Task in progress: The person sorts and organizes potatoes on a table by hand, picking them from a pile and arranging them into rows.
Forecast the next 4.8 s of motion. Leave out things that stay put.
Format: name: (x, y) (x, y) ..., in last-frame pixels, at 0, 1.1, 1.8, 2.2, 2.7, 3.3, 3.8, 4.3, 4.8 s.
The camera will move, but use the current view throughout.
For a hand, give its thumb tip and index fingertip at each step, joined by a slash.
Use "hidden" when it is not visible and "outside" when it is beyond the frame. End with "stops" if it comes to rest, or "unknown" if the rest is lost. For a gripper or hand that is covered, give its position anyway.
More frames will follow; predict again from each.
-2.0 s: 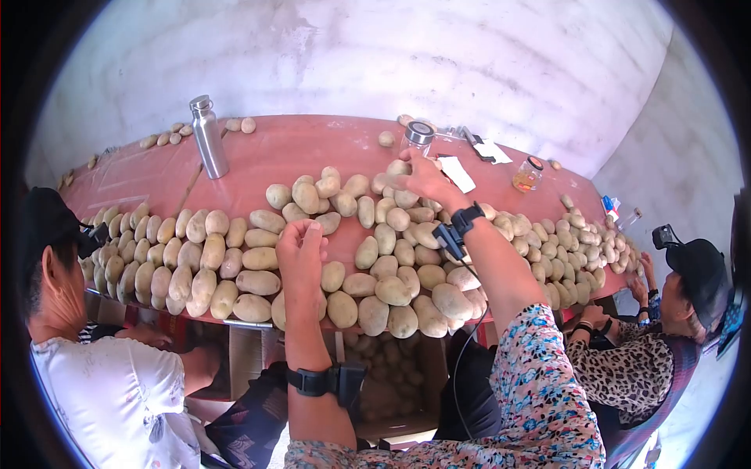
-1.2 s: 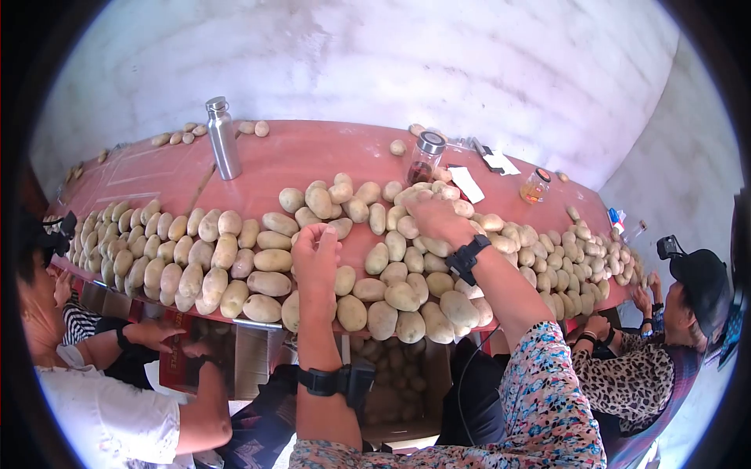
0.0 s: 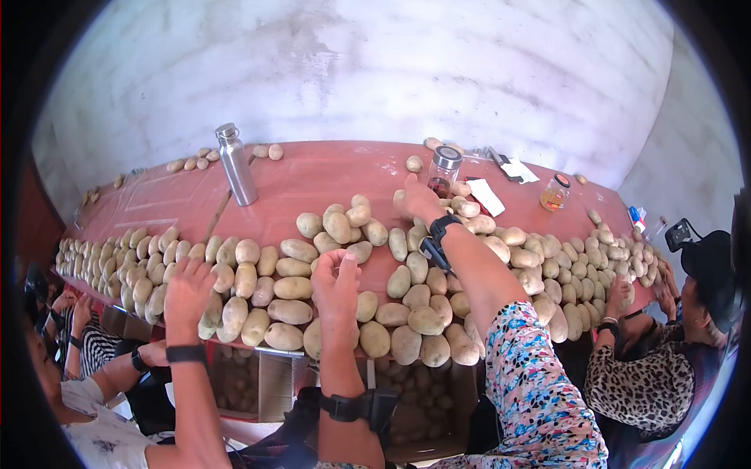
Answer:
round pale potato: (358, 216) (356, 215) (428, 215) (409, 215) (442, 227) stops
long tan potato: (374, 231) (374, 231) (374, 231) (374, 231) (374, 231) (374, 231) (414, 244) (458, 258) (477, 298)
left hand: (350, 254)/(352, 255) (346, 250)/(347, 254) (354, 257)/(357, 258) (341, 254)/(343, 254) (363, 256)/(366, 257) (359, 252)/(360, 253) (359, 248)/(361, 250) (374, 254)/(376, 255) (386, 256)/(386, 256)
right hand: (403, 198)/(411, 188) (362, 219)/(356, 203) (429, 220)/(436, 206) (407, 220)/(414, 205) (479, 229)/(488, 214) (428, 234)/(439, 217) (370, 235)/(368, 224) (465, 268)/(464, 245) (485, 314)/(495, 284)

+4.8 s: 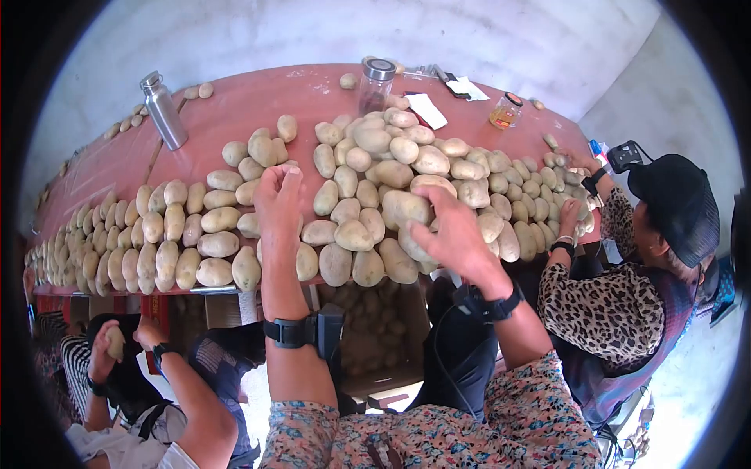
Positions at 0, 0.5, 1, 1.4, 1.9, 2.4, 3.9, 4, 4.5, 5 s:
long tan potato: (406, 209) (386, 236) stops
oval greyish potato: (286, 172) (286, 172) (286, 172) (286, 172) (286, 172) hidden hidden hidden (362, 162) (435, 180)
left hand: (295, 168)/(297, 169) (348, 214)/(347, 205) (353, 225)/(350, 210) (336, 209)/(331, 202) (291, 168)/(289, 162) (300, 176)/(299, 161) (299, 160)/(296, 133) (290, 161)/(289, 130) (323, 172)/(312, 154) (373, 168)/(358, 164)
right hand: (411, 224)/(422, 191) (383, 267)/(397, 230) (387, 450)/(369, 430) outside (353, 362)/(340, 363) (390, 325)/(374, 330) (397, 309)/(385, 312) (397, 310)/(386, 312) (393, 316)/(386, 315) (393, 319)/(385, 316)

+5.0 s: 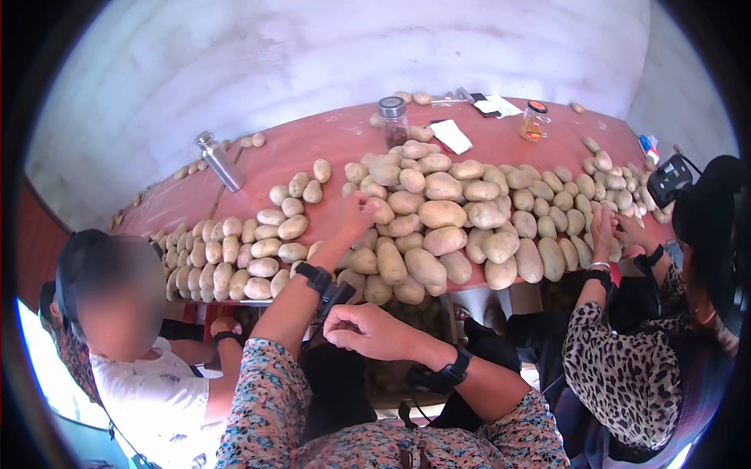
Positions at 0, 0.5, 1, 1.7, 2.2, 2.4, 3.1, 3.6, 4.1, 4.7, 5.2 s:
oval greyish potato: (379, 210) (383, 213) (383, 213) (383, 213) (383, 213) (383, 213) (383, 213) (383, 213) (385, 188) stops
orange-tan oblong potato: (293, 226) (286, 230) (303, 224) (373, 209) (381, 219) (393, 225) (383, 228) stops
left hand: (376, 202)/(366, 199) (320, 213)/(315, 204) (304, 233)/(298, 213) (375, 224)/(375, 200) (385, 238)/(387, 210) (403, 237)/(400, 216) (361, 191)/(365, 193) (356, 196)/(353, 195) (377, 191)/(373, 174) (327, 217)/(319, 199) (305, 217)/(301, 199)
right hand: (331, 337)/(333, 334) (333, 343)/(334, 337) (336, 345)/(335, 339) (338, 344)/(337, 339) (341, 345)/(338, 340) (342, 345)/(341, 341) (347, 345)/(348, 340) (346, 348)/(349, 342) (348, 351)/(351, 345) (348, 354)/(349, 346) (353, 356)/(354, 344)

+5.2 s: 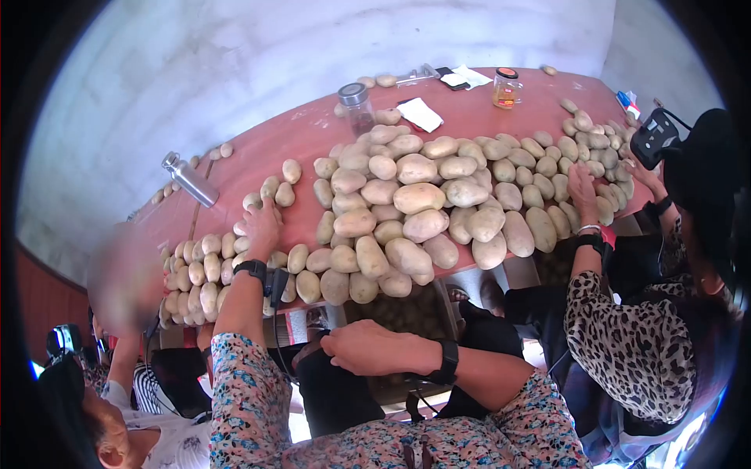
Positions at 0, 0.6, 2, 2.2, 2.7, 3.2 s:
round beige potato: (266, 211) (381, 207) (387, 214) stops
left hand: (277, 223)/(270, 205) (375, 224)/(386, 203) (301, 264)/(298, 246) (301, 266)/(299, 245) (292, 244)/(285, 237) (288, 289)/(283, 272)
right hand: (338, 364)/(338, 351) (343, 361)/(341, 347) (355, 352)/(356, 346) (354, 351)/(355, 345) (356, 347)/(355, 345) (361, 348)/(356, 342)

